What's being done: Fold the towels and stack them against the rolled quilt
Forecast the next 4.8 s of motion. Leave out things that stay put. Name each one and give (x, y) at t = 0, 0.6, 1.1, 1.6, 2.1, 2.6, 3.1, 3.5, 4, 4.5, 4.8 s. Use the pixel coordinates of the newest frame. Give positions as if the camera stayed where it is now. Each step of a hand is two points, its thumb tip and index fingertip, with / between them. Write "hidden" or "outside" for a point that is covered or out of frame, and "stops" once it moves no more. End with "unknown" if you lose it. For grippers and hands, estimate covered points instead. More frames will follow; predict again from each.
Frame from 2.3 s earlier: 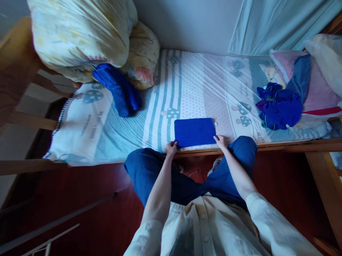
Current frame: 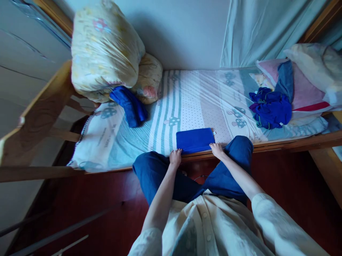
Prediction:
left hand: (179, 153)/(183, 149) (178, 148)/(179, 145) (177, 147)/(177, 146) (177, 147)/(176, 147) (178, 147)/(177, 148) (178, 147)/(177, 148) (178, 147)/(177, 142) (186, 151)/(186, 143) (183, 150)/(186, 143) (183, 155)/(187, 148) (180, 156)/(186, 148)
right hand: (213, 148)/(208, 146) (211, 141)/(210, 139) (211, 139)/(214, 142) (211, 140)/(214, 143) (211, 140)/(215, 143) (211, 141)/(214, 143) (212, 141)/(210, 137) (207, 147)/(205, 140) (210, 146)/(206, 140) (212, 149)/(207, 145) (212, 148)/(208, 144)

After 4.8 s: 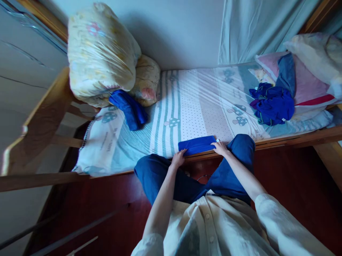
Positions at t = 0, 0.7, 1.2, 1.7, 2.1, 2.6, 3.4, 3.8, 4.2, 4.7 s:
blue towel: (197, 145) (197, 144) (197, 143) (197, 143) (197, 143) (197, 143) (199, 141) (194, 135) (173, 131) (130, 114)
left hand: (182, 157)/(188, 148) (179, 144)/(180, 148) (178, 142)/(179, 148) (178, 143)/(179, 148) (179, 143)/(179, 148) (180, 145)/(179, 145) (182, 139)/(179, 139) (178, 133)/(175, 129) (151, 125)/(147, 119) (139, 124)/(130, 123)
right hand: (214, 148)/(210, 143) (211, 136)/(213, 138) (210, 134)/(213, 136) (210, 134)/(213, 136) (210, 135)/(213, 137) (212, 136)/(215, 136) (215, 137)/(215, 134) (191, 140)/(186, 128) (160, 132)/(163, 128) (105, 118)/(117, 115)

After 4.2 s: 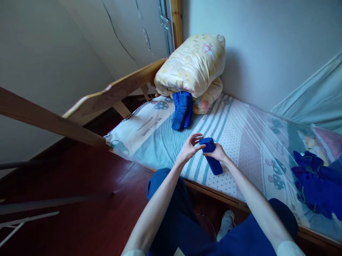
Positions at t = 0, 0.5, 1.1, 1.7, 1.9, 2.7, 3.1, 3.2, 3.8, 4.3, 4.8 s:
blue towel: (212, 156) (183, 117) (179, 116) (179, 117) (180, 115) (182, 117) stops
blue towel: hidden hidden hidden hidden hidden hidden (335, 195) (335, 195) (336, 190) (320, 196) (282, 226)
left hand: (205, 146)/(201, 135) (186, 132)/(179, 125) (181, 129)/(176, 124) (181, 130)/(175, 124) (181, 131)/(168, 121) (205, 163)/(204, 150) unknown
right hand: (203, 153)/(206, 150) (170, 115)/(178, 116) (167, 113)/(174, 114) (167, 114)/(175, 112) (169, 118)/(182, 108) (261, 177)/(264, 173) (283, 189)/(283, 185) (287, 191)/(288, 187) (300, 181)/(302, 179) (285, 192)/(280, 189) (264, 223)/(264, 224)

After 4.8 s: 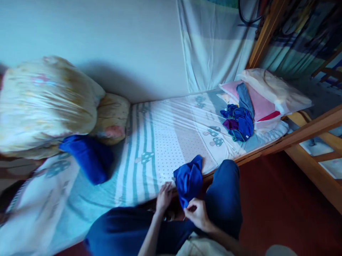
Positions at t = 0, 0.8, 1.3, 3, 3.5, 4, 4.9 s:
blue towel: (189, 181) (183, 223) outside (153, 246) (149, 243) (156, 161) (175, 157)
right hand: (202, 181)/(203, 181) (195, 225)/(194, 231) (189, 205)/(184, 207) (253, 181)/(252, 178) (261, 174)/(259, 169) (224, 121)/(222, 121) (219, 153)/(217, 154)

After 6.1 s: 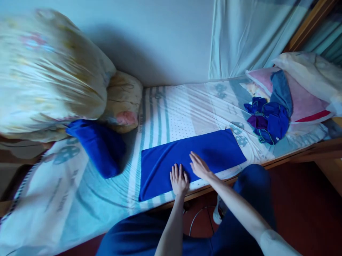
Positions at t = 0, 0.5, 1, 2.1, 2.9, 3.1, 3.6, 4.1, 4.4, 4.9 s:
left hand: (185, 172)/(181, 164) (184, 173)/(180, 164) (183, 174)/(180, 164) (183, 173)/(180, 163) (183, 173)/(180, 164) (187, 171)/(185, 161) (180, 167)/(182, 157) (144, 174)/(148, 166) (163, 169)/(165, 159) (176, 156)/(174, 148)
right hand: (191, 162)/(187, 153) (184, 167)/(178, 160) (208, 156)/(205, 148) (221, 148)/(225, 141) (191, 168)/(192, 158) stops

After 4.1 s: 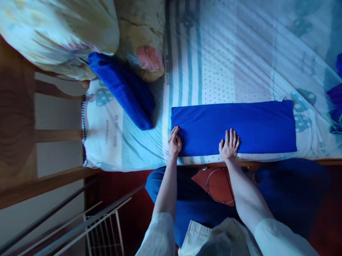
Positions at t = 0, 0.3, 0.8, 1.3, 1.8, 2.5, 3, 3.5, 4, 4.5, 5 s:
blue towel: (234, 128) (234, 128) (234, 128) (234, 128) (234, 128) (234, 128) (234, 128) (234, 128) (234, 128) (234, 128) (223, 133)
left hand: (176, 135)/(179, 127) (195, 135)/(197, 125) (209, 123)/(208, 113) (201, 121)/(197, 111) (216, 135)/(213, 125) (216, 135)/(214, 125) (216, 136)/(213, 124) (216, 136)/(213, 124) (216, 135)/(214, 124) (243, 167)/(243, 155) (234, 157)/(234, 156)
right hand: (222, 141)/(226, 130) (222, 141)/(226, 130) (223, 141)/(226, 130) (222, 141)/(226, 130) (222, 141)/(226, 130) (248, 118)/(247, 108) (278, 110)/(283, 100) (283, 119)/(287, 110) (261, 116)/(263, 105) (226, 112)/(224, 102) (224, 102)/(225, 101)

